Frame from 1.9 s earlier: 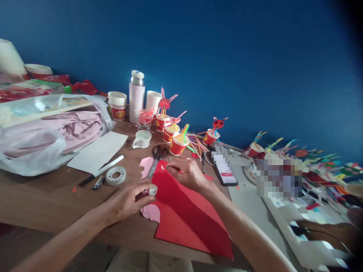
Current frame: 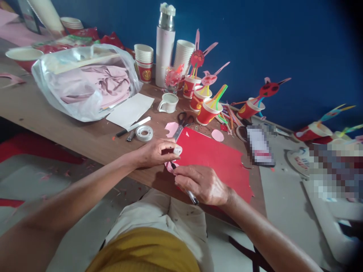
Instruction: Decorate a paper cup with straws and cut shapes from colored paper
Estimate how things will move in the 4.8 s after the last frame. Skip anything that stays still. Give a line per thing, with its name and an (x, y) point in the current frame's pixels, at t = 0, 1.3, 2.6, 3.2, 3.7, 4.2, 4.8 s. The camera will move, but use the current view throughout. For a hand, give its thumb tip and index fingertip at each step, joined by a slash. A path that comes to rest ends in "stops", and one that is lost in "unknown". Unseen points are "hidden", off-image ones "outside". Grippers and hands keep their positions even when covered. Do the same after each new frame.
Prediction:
black and clear pen: (186, 189) (199, 174) (201, 148) (197, 138) (188, 126) (175, 126) (164, 128)
right hand: (182, 182)/(177, 181) (191, 173)/(188, 173) (195, 146)/(192, 150) (190, 137)/(190, 145) (181, 127)/(182, 133) (165, 128)/(170, 136) (158, 134)/(163, 138)

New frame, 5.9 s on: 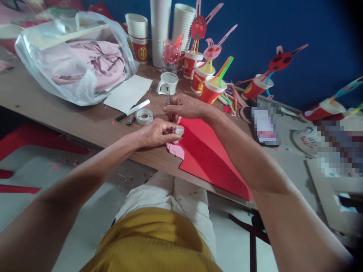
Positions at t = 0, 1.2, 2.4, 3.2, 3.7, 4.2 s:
small white glue bottle: (179, 132) (174, 127) (169, 114) (179, 125) stops
black and clear pen: (169, 104) (214, 127) (224, 127) (217, 142) (216, 136) (204, 110)
left hand: (179, 137)/(178, 139) (178, 132)/(177, 134) (174, 120)/(174, 120) (184, 127)/(180, 130) stops
right hand: (164, 111)/(169, 120) (216, 124)/(211, 126) (216, 126)/(209, 126) (205, 140)/(199, 138) (205, 136)/(199, 133) (200, 105)/(201, 109)

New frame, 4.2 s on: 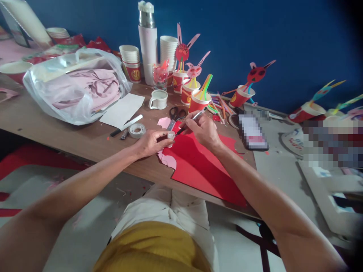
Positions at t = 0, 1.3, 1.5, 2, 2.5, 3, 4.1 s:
black and clear pen: (190, 122) (190, 134) (190, 143) (188, 156) (175, 164) (185, 161) (187, 122)
right hand: (185, 118)/(187, 121) (185, 133)/(183, 136) (184, 145)/(181, 143) (180, 157)/(175, 155) (171, 160)/(164, 159) (179, 160)/(173, 160) (178, 123)/(181, 126)

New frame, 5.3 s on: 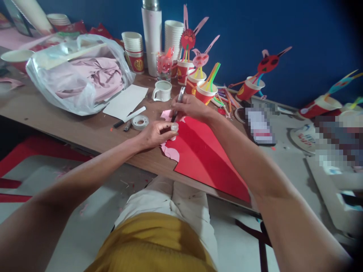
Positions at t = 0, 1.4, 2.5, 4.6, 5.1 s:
small white glue bottle: (174, 130) (195, 103) (160, 101) (153, 104) (153, 104)
black and clear pen: (178, 103) (248, 121) (226, 108) (246, 109) (246, 109)
left hand: (177, 133)/(176, 135) (198, 103)/(201, 101) (162, 101)/(162, 92) unknown
right hand: (170, 106)/(173, 109) (233, 123)/(221, 124) (228, 121)/(220, 118) (234, 122)/(225, 121) (234, 122)/(225, 121)

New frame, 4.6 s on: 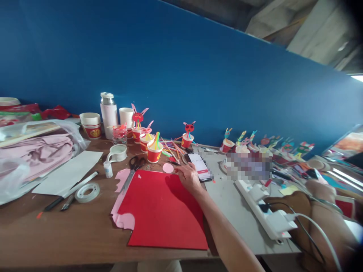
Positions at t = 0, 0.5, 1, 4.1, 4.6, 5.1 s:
black-handled scissors: (134, 168) (134, 168) (134, 168) (135, 162) (162, 165) (152, 180)
right hand: (180, 170)/(174, 170) (180, 171)/(174, 171) (177, 173)/(172, 172) (141, 162)/(138, 156) (163, 168)/(160, 164) (156, 192)/(150, 182)

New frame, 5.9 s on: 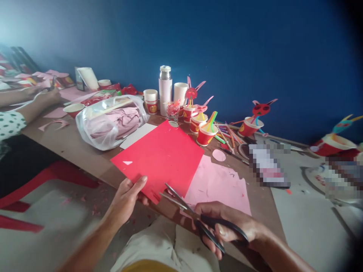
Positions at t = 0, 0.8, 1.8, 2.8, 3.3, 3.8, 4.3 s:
red paper sheet: (161, 159) (167, 162) (172, 166) (163, 170) (170, 169) (176, 174) (181, 182)
black-handled scissors: (196, 217) (195, 215) (186, 218) (183, 220) (188, 225) (192, 220) (204, 233)
left hand: (150, 178)/(147, 192) (153, 178)/(150, 191) (159, 183)/(154, 196) (155, 198)/(154, 217) (160, 201)/(158, 219) (165, 200)/(164, 217) (174, 212)/(173, 233)
right hand: (218, 232)/(200, 231) (206, 230)/(198, 230) (187, 233)/(184, 227) (186, 242)/(184, 232) (189, 249)/(189, 237) (200, 238)/(199, 240) (214, 267)/(206, 247)

